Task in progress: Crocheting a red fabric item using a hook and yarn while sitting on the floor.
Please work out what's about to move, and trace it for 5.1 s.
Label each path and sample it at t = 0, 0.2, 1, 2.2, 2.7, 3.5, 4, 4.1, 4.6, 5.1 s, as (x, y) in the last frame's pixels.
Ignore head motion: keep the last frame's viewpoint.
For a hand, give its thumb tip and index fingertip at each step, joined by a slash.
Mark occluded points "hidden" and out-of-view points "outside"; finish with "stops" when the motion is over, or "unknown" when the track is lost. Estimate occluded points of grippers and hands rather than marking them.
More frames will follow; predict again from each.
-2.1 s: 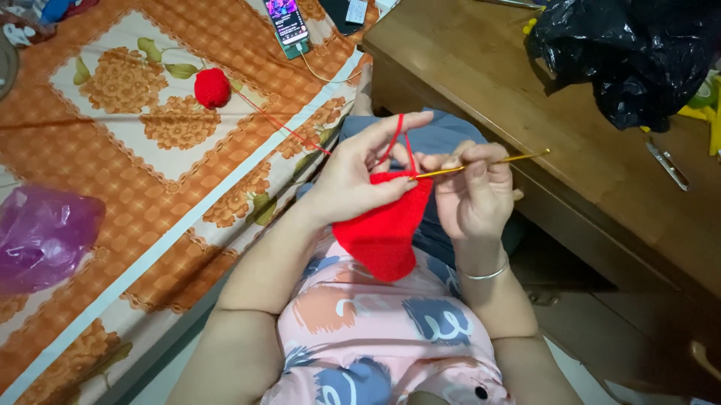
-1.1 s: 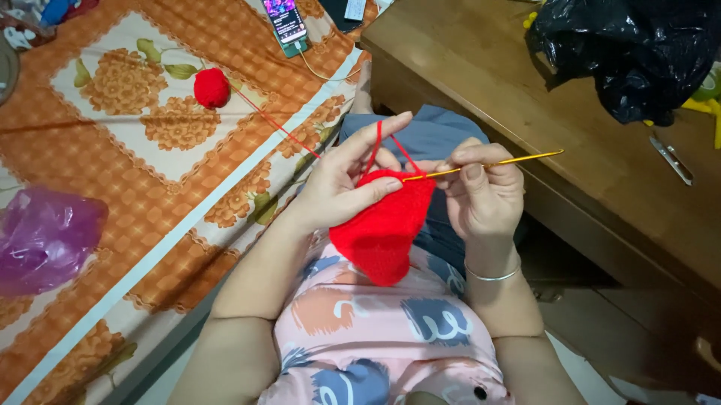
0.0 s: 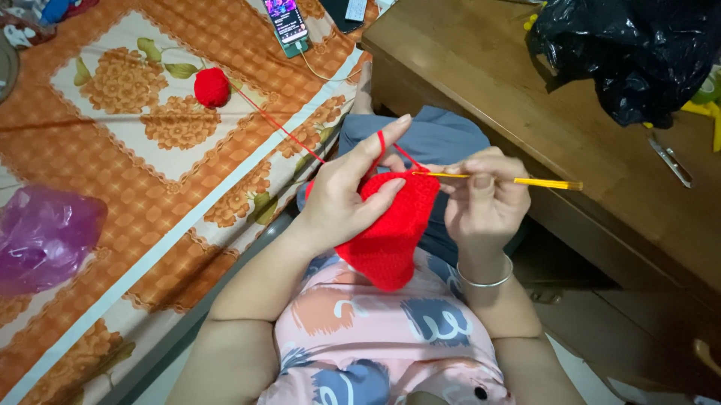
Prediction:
gold crochet hook: (497, 179) (495, 173) (479, 202) (476, 178) (457, 150) (493, 176) (474, 161) (474, 165) (466, 165) (478, 167)
red crocheted fabric piece: (389, 231) (388, 230) (388, 227) (399, 223) (406, 216) (377, 232) (376, 231) (379, 228) (390, 229) (383, 230)
left hand: (406, 177)/(409, 114) (405, 175)/(408, 112) (405, 169)/(406, 111) (414, 168)/(414, 119) (412, 166)/(406, 134) (401, 189)/(409, 139) (403, 191)/(421, 155) (412, 185)/(423, 152) (419, 202)/(422, 142) (401, 191)/(412, 140)
right hand: (487, 170)/(474, 166) (491, 164)/(477, 162) (446, 177)/(438, 178) (467, 174)/(462, 163) (465, 151)/(463, 138) (490, 168)/(474, 167) (491, 152)/(475, 152) (485, 159)/(470, 160) (466, 159)/(464, 154) (484, 157)/(474, 152)

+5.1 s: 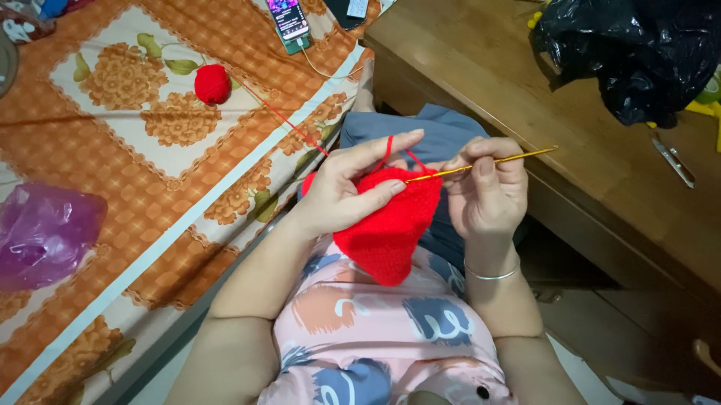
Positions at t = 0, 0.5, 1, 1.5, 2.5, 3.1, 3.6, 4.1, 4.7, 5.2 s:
gold crochet hook: (481, 165) (499, 175) (502, 189) (468, 218) (479, 181) (461, 155) (464, 181) (485, 180) (473, 165) (463, 172)
red crocheted fabric piece: (385, 227) (386, 227) (388, 226) (396, 225) (397, 222) (413, 217) (393, 224) (378, 222) (374, 227) (390, 226)
left hand: (405, 188)/(416, 137) (406, 183)/(416, 136) (402, 182)/(416, 137) (409, 173)/(407, 118) (410, 166)/(415, 139) (417, 169)/(425, 148) (415, 176)/(410, 123) (406, 189)/(419, 137) (394, 200)/(426, 162) (422, 182)/(429, 137)
right hand: (488, 156)/(477, 150) (504, 167)/(495, 162) (499, 178)/(488, 172) (450, 197)/(441, 193) (484, 176)/(476, 170) (471, 158)/(475, 142) (440, 174)/(446, 173) (476, 170)/(461, 166) (484, 154)/(474, 151) (450, 168)/(448, 165)

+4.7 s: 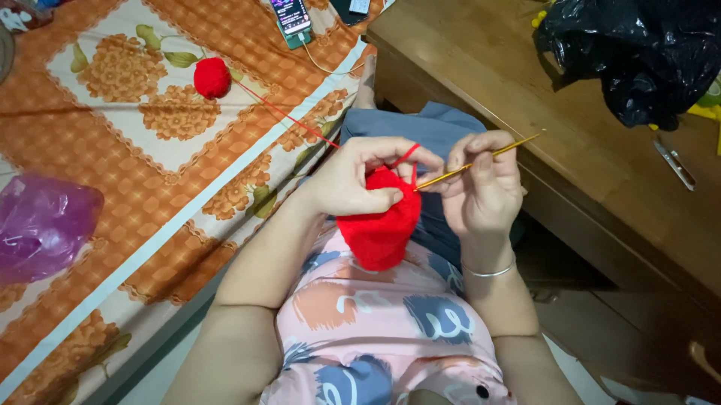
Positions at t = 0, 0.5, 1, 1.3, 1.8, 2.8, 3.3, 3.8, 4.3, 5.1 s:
gold crochet hook: (479, 161) (469, 168) (481, 161) (494, 173) (504, 176) (473, 212) (489, 205) (494, 194) (470, 188) (475, 161)
red crocheted fabric piece: (379, 222) (395, 220) (395, 221) (389, 222) (391, 222) (404, 223) (396, 221) (392, 220) (399, 220) (415, 221)
left hand: (399, 195)/(433, 157) (428, 177)/(437, 131) (414, 186)/(424, 137) (413, 183)/(423, 139) (413, 181)/(423, 135) (419, 170)/(415, 116) (415, 168)/(418, 128) (405, 166)/(413, 133) (425, 171)/(429, 132) (396, 199)/(393, 204)
right hand: (491, 150)/(480, 146) (457, 163)/(454, 160) (487, 155)/(480, 151) (499, 165)/(487, 157) (513, 169)/(498, 163) (455, 194)/(449, 187) (483, 199)/(473, 189) (499, 184)/(485, 182) (450, 173)/(460, 174) (480, 161)/(488, 148)

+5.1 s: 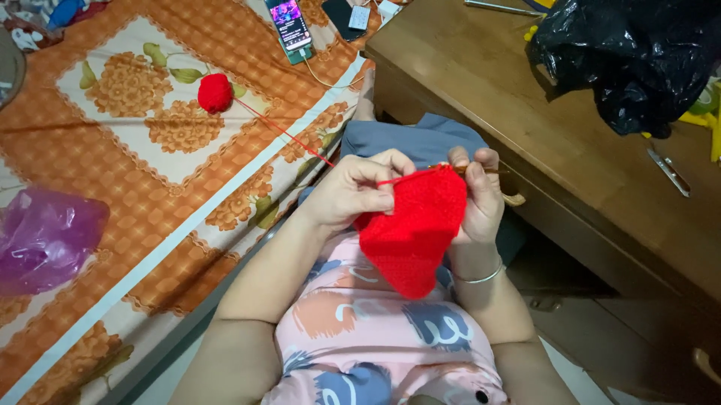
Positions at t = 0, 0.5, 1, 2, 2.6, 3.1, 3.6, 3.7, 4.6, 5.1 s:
gold crochet hook: (470, 169) (466, 173) (476, 188) (496, 179) (472, 177) (478, 168) (493, 183) (495, 184) (480, 213) (468, 216)
red crocheted fabric piece: (412, 227) (407, 227) (396, 231) (373, 224) (383, 226) (390, 224) (386, 227) (387, 227) (392, 221) (391, 229)
left hand: (393, 206)/(390, 210) (367, 176)/(405, 144) (426, 187)/(416, 120) (394, 193)/(427, 147) (422, 184)/(439, 134) (409, 195)/(416, 136) (410, 185)/(416, 133) (411, 185)/(416, 135) (408, 175)/(413, 127) (411, 181)/(411, 131)
right hand: (474, 169)/(481, 156) (470, 175)/(478, 164) (456, 182)/(463, 177) (495, 174)/(480, 172) (468, 173)/(459, 171) (487, 163)/(479, 159) (497, 173)/(488, 171) (498, 173)/(489, 170) (454, 200)/(450, 194) (459, 205)/(448, 200)

